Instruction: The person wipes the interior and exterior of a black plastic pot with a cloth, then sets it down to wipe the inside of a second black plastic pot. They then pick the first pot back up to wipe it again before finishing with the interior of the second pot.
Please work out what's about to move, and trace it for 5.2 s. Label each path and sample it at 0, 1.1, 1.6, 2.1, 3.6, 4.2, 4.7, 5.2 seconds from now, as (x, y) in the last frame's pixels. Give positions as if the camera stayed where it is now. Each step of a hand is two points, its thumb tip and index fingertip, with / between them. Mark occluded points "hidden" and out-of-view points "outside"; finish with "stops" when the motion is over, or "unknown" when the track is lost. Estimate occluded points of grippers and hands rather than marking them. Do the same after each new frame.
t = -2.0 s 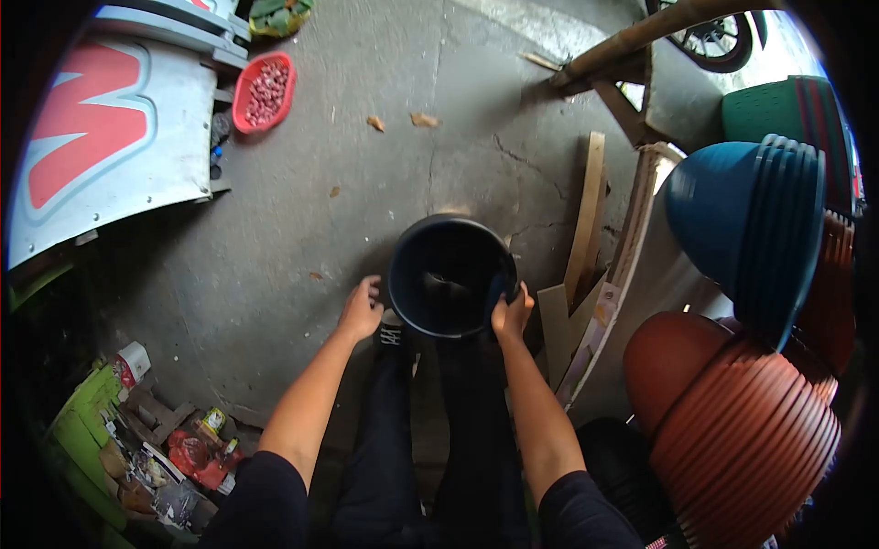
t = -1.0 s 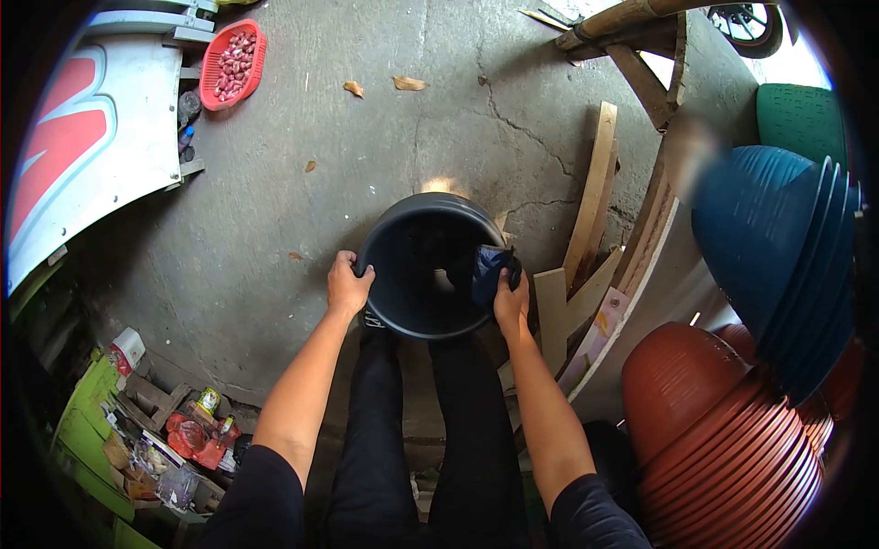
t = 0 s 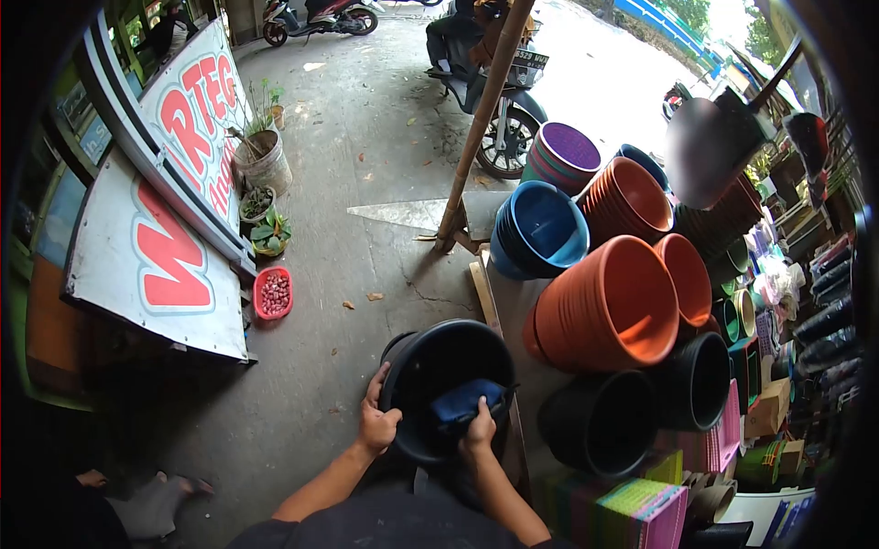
black plastic pot: (448, 390) (454, 412) (421, 414) (424, 419) (446, 417) (428, 413) (397, 381) (416, 382)
dark blue cloth: (470, 401) hidden hidden hidden hidden (451, 375) (422, 407) (371, 446)
left hand: (399, 414)/(392, 368) (383, 455)/(383, 407) (355, 447)/(347, 411) (367, 441)/(362, 393) (380, 428)/(392, 392) (394, 424)/(391, 407) (353, 400)/(340, 373) (357, 417)/(351, 381)
right hand: (483, 394)/(473, 392) (430, 387)/(433, 370) (450, 432)/(454, 420) (443, 421)/(451, 411) (491, 383)/(485, 368) (485, 357)/(449, 349) (417, 456)/(422, 414) (369, 464)/(372, 423)

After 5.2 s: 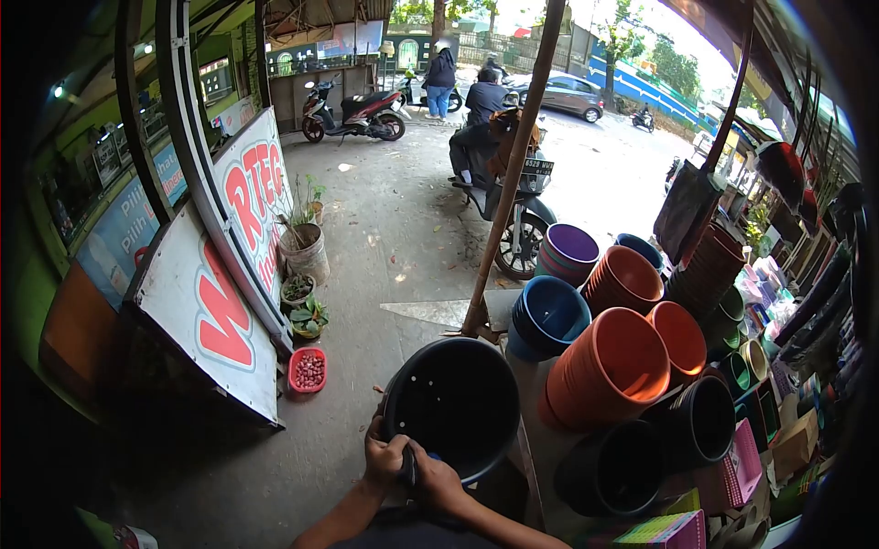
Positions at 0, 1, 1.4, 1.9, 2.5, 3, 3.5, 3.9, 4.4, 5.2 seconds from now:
black plastic pot: (450, 410) (404, 411) (413, 406) (417, 399) (411, 399) (421, 417) (437, 444) (448, 434) (395, 386) (460, 454)
dark blue cloth: (409, 464) (457, 451) (437, 464) (455, 446) (464, 431) (507, 379) (454, 401) (441, 428) (425, 461) (480, 404)
left hand: (402, 437)/(400, 409) (349, 412)/(347, 368) (384, 445)/(361, 411) (391, 444)/(362, 412) (395, 462)/(401, 454) (389, 433)/(389, 436) (401, 454)/(402, 463) (355, 442)/(382, 442) (337, 402)/(363, 390) (415, 452)/(421, 451)
right hand: (406, 480)/(412, 444) (447, 471)/(438, 459) (428, 476)/(419, 460) (446, 465)/(434, 451) (460, 453)/(446, 440) (493, 404)/(501, 377) (450, 424)/(440, 392) (481, 392)/(458, 395) (413, 476)/(408, 466) (464, 420)/(465, 398)

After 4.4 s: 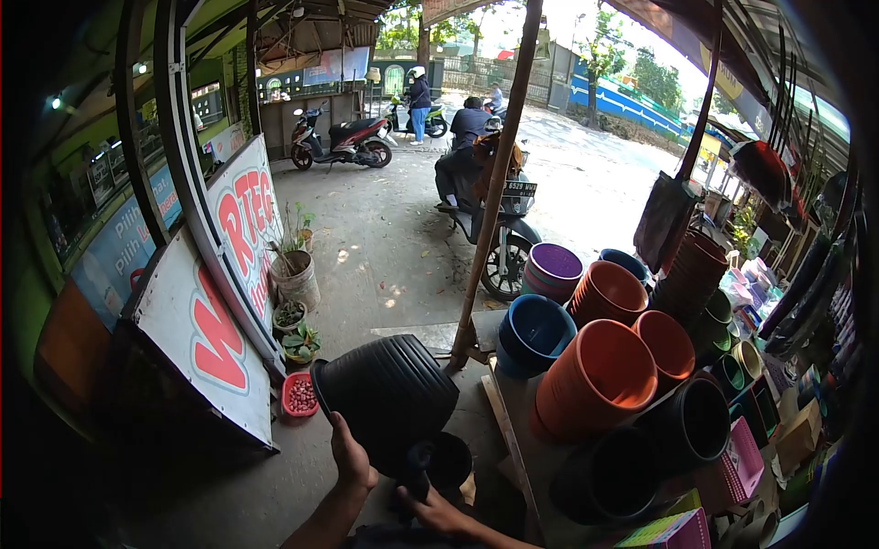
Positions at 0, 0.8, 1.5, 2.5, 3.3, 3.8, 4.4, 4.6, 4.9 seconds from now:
black plastic pot: (385, 399) (443, 463) (452, 450) (436, 453) (525, 440) (625, 461) (616, 475) stops
dark blue cloth: (416, 472) (466, 415) hidden (512, 443) (637, 459) (688, 484) (660, 489) (658, 490) (652, 490)
left hand: (330, 414)/(355, 404) (405, 461)/(411, 461) (376, 431)/(405, 435) (399, 441)/(422, 440) (509, 499)/(514, 488) (584, 495)/(605, 499) (590, 493)/(602, 498) stops
right hand: (405, 486)/(400, 478) (452, 430)/(452, 410) (540, 423)/(514, 419) (496, 448)/(497, 429) (633, 470)/(632, 460) (673, 498)/(703, 483) (647, 504)/(674, 492) (644, 505)/(670, 492) (638, 507)/(663, 493)

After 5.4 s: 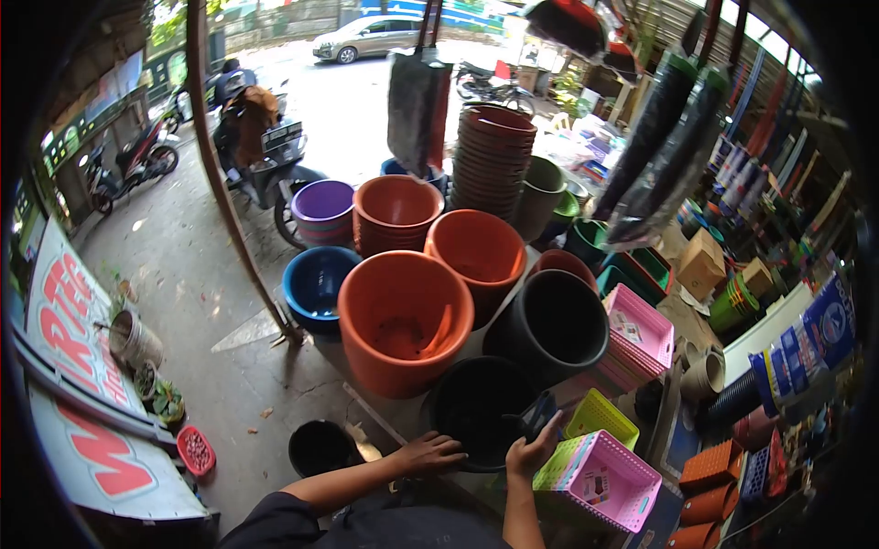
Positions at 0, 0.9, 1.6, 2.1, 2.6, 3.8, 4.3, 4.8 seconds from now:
black plastic pot: (323, 450) (323, 450) (318, 452) (320, 452) (320, 453) (259, 436) (260, 421) (284, 432)
dark blue cloth: (536, 416) (351, 458) (337, 435) (337, 436) (340, 436) (280, 416) hidden hidden
left hand: (445, 468)/(463, 458) (291, 513)/(289, 510) (294, 465)/(287, 461) (294, 461)/(287, 459) (292, 460)/(286, 458) (235, 472)/(218, 440) (240, 475)/(207, 438) (265, 490)/(241, 465)
right hand: (527, 434)/(560, 414) (351, 452)/(352, 450) (334, 430)/(339, 421) (337, 432)/(338, 423) (343, 436)/(340, 426) (278, 424)/(282, 417) (293, 432)/(286, 417) (325, 443)/(321, 439)

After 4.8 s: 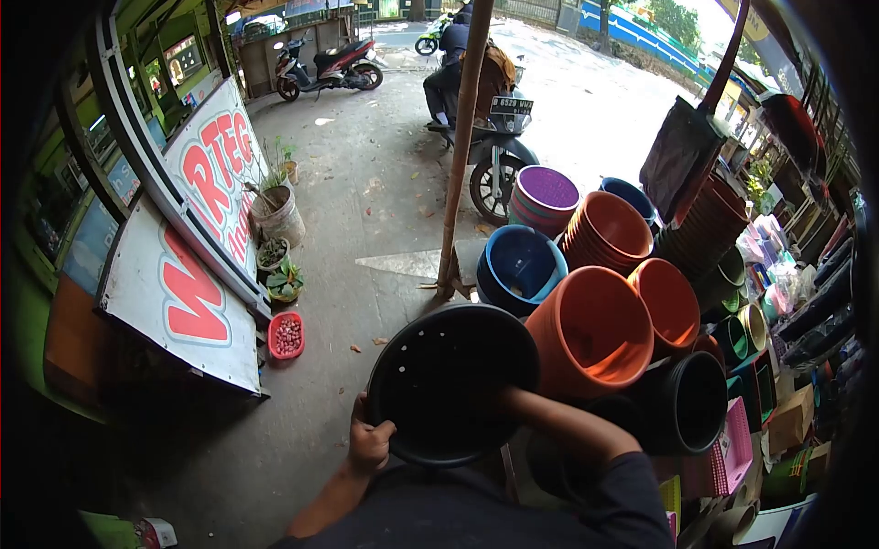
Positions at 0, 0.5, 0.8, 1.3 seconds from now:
black plastic pot: (453, 384) (475, 398) (487, 412) (458, 403)
left hand: (396, 427)/(389, 394) (420, 438)/(421, 424) (426, 446)/(422, 421) (395, 437)/(391, 408)
right hand: (467, 408)/(462, 402) (432, 434)/(429, 419) (489, 353)/(458, 348) (483, 438)/(476, 425)

